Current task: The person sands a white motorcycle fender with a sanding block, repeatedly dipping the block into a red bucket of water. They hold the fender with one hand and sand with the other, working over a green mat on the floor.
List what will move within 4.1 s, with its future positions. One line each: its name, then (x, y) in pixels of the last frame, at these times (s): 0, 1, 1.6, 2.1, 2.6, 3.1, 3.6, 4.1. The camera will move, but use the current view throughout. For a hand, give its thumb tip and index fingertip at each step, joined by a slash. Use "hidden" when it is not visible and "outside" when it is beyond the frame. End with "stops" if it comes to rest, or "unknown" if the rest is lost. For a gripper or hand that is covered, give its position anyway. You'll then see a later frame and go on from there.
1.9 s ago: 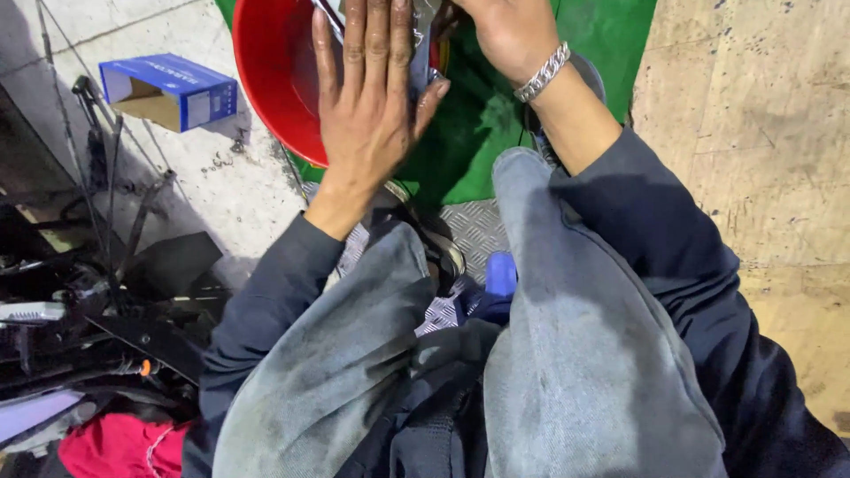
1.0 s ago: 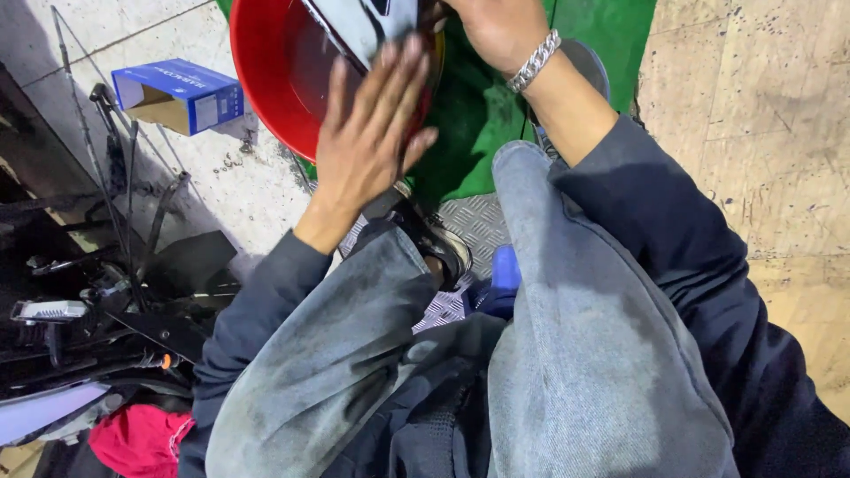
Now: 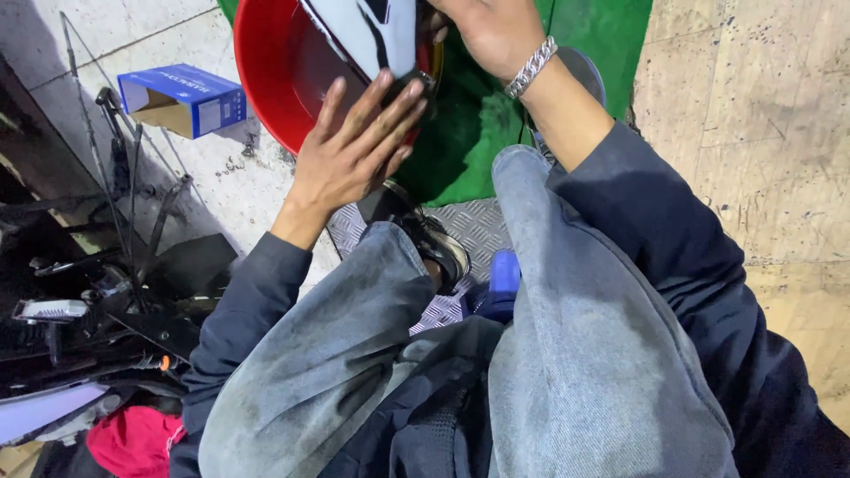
white motorcycle fender: (372, 27) (385, 35) (393, 36) (397, 30) (384, 20) (393, 27) (386, 15) (387, 17)
grey-green sanding block: hidden hidden (330, 14) (366, 43) (379, 60) (364, 34) (374, 45) (369, 46)
left hand: (410, 143)/(427, 103) (355, 96)/(353, 92) outside (368, 40)/(368, 7) (374, 53)/(375, 22) (361, 29)/outside (369, 45)/(370, 9) (368, 35)/outside

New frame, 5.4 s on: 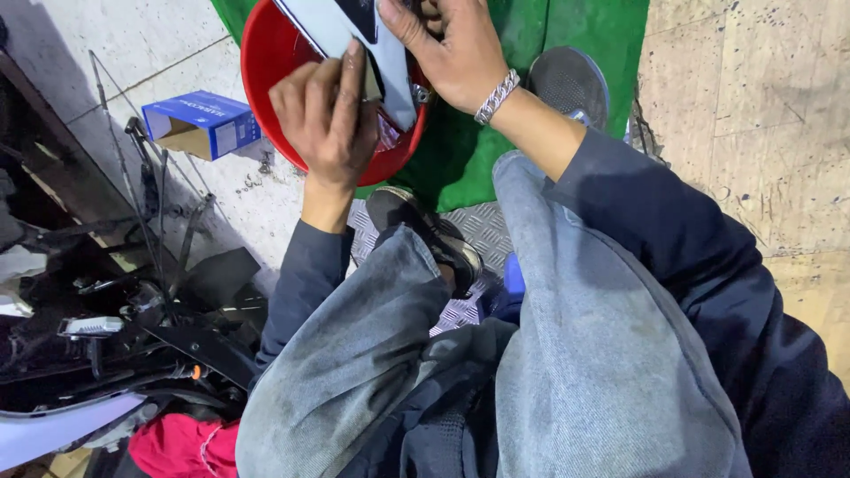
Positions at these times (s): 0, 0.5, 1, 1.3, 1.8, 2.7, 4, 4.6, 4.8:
grey-green sanding block: (364, 77) (361, 74) (359, 72) (358, 73) (362, 82) (336, 68) (363, 80) (348, 75) (366, 86)
left hand: (360, 73)/(352, 40) (362, 71)/(357, 37) (357, 66)/(357, 39) (357, 67)/(357, 37) (359, 63)/(356, 43) (340, 59)/(341, 32) (353, 65)/(353, 42) (348, 74)/(353, 41) (359, 73)/(359, 48)

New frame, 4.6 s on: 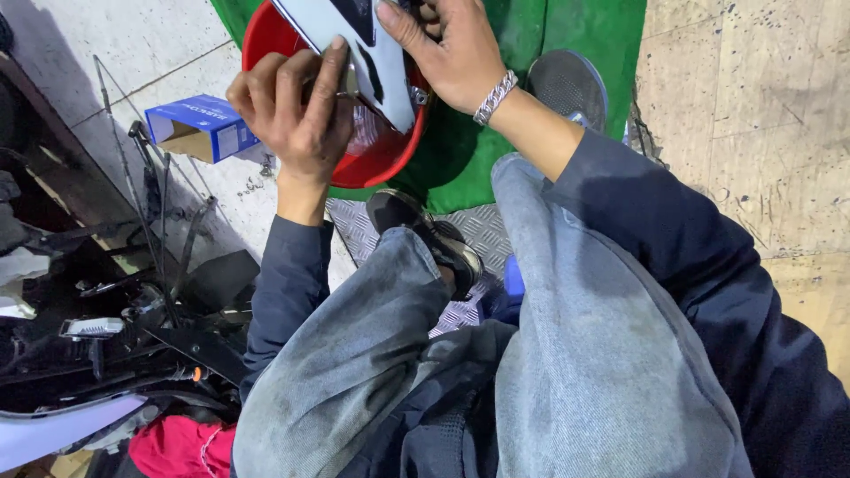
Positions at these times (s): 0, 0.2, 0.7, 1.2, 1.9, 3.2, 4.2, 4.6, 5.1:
white motorcycle fender: (359, 32) (358, 30) (356, 30) (355, 29) (362, 30) (358, 27) outside outside outside
grey-green sanding block: (345, 76) (363, 86) (367, 86) (366, 82) (350, 72) (348, 69) (366, 93) (342, 10) hidden
left hand: (346, 74)/(349, 42) (357, 74)/(355, 48) (356, 76)/(359, 47) (361, 67)/(360, 41) (350, 68)/(350, 33) (352, 64)/(348, 30) (363, 86)/(364, 55) (349, 28)/outside (394, 76)/(400, 79)
right hand: (384, 15)/(396, 19) (383, 16)/(392, 16) (384, 15)/(397, 23) (385, 16)/(398, 17) (387, 15)/(397, 16) (386, 15)/(399, 19) (421, 24)/(444, 7) outside outside

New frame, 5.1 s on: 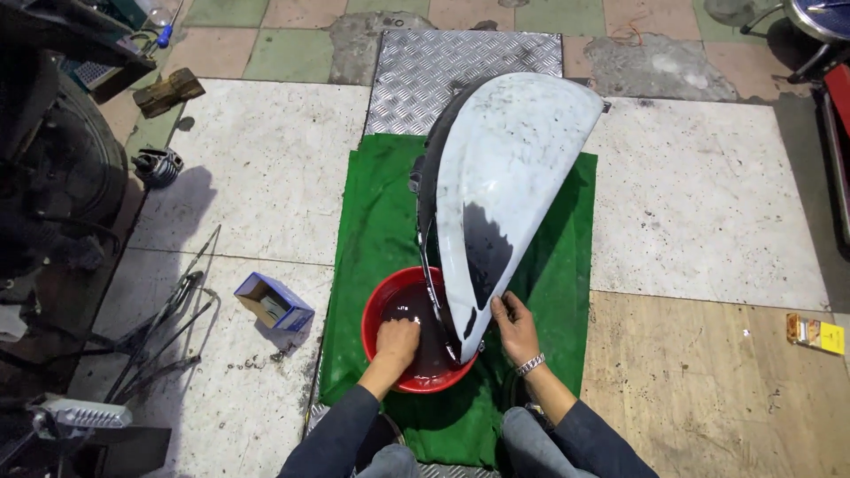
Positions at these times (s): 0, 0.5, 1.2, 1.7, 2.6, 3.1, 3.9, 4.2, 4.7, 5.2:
white motorcycle fender: (499, 183) (492, 193) (496, 193) (500, 195) (502, 186) (501, 186) (500, 186) (500, 183) (499, 186) (489, 248)
grey-green sanding block: hidden hidden hidden hidden hidden hidden hidden (414, 322) (440, 324) (453, 359)
left hand: (408, 334)/(408, 338) (403, 333)/(406, 321) (404, 345)/(405, 328) (401, 346)/(407, 324) (403, 341)/(412, 324) (404, 346)/(412, 328) (410, 345)/(411, 331) (416, 328)/(413, 322) (449, 327)/(442, 316) (462, 377)/(461, 353)
right hand: (491, 299)/(490, 303) (489, 297)/(493, 303) (480, 315)/(490, 323) (478, 314)/(490, 328) (479, 309)/(492, 324) (480, 310)/(494, 326) (478, 311)/(490, 325) (479, 311)/(491, 325) (479, 316)/(492, 331) (482, 336)/(491, 341)

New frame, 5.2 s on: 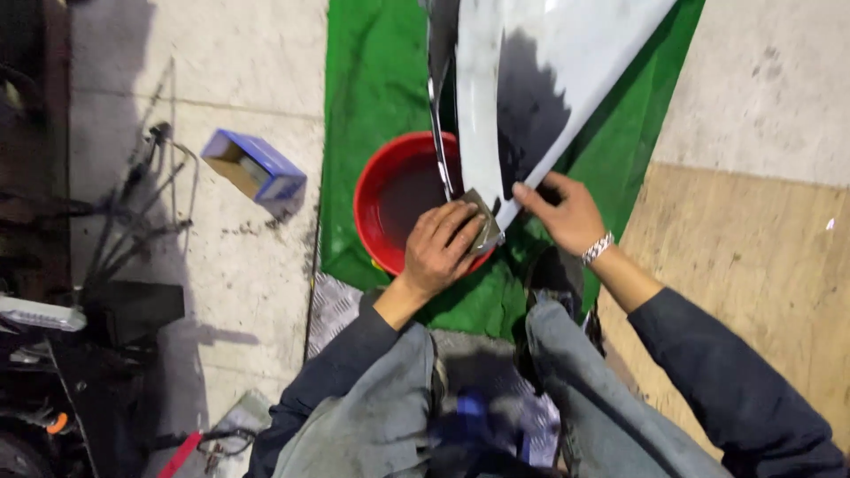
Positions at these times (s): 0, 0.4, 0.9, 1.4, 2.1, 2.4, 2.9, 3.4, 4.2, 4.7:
white motorcycle fender: (545, 60) (517, 125) (510, 137) (537, 109) (591, 17) outside outside outside outside (540, 101)
grey-green sanding block: (477, 223) (477, 226) (470, 230) (479, 227) (485, 281) (488, 277) (484, 268) (485, 256) (481, 256) (478, 262)
left hand: (486, 245)/(487, 215) (473, 241)/(490, 220) (456, 245)/(490, 227) (467, 251)/(491, 227) (476, 286)/(499, 266) (484, 289)/(505, 269) (481, 282)/(501, 265) (483, 270)/(501, 252) stops
right hand: (515, 190)/(524, 194) (508, 194)/(520, 202) (507, 193)/(519, 199) (515, 221)/(520, 215) (520, 222)/(525, 234) (516, 220)/(527, 236) (515, 217)/(525, 230) (512, 219)/(526, 215) stops

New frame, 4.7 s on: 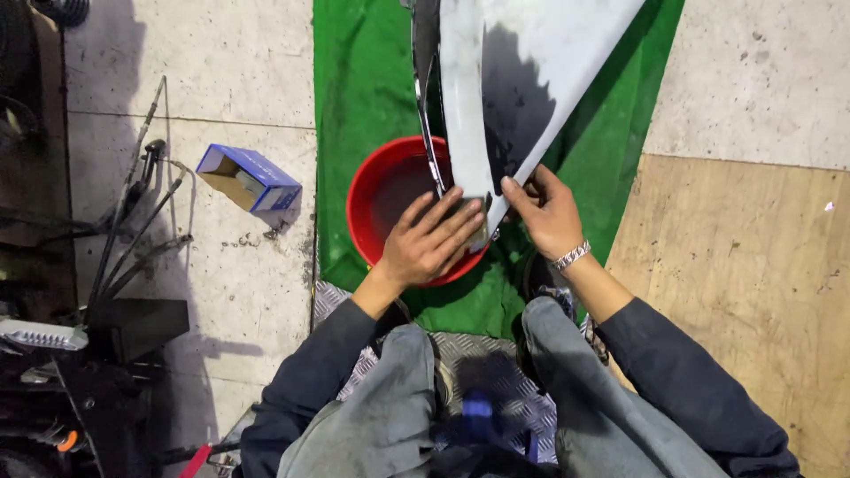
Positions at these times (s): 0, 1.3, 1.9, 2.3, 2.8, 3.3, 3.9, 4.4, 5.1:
white motorcycle fender: (522, 66) (508, 108) (507, 116) (503, 121) (500, 125) (495, 125) stops
grey-green sanding block: (470, 223) (473, 230) (482, 202) (486, 204) (487, 202) (480, 204) (471, 227) (475, 225) (474, 217)
left hand: (471, 236)/(486, 212) (475, 246)/(488, 218) (486, 224)/(496, 194) (489, 224)/(497, 194) (488, 226)/(495, 193) (483, 227)/(490, 193) (477, 244)/(483, 211) stops

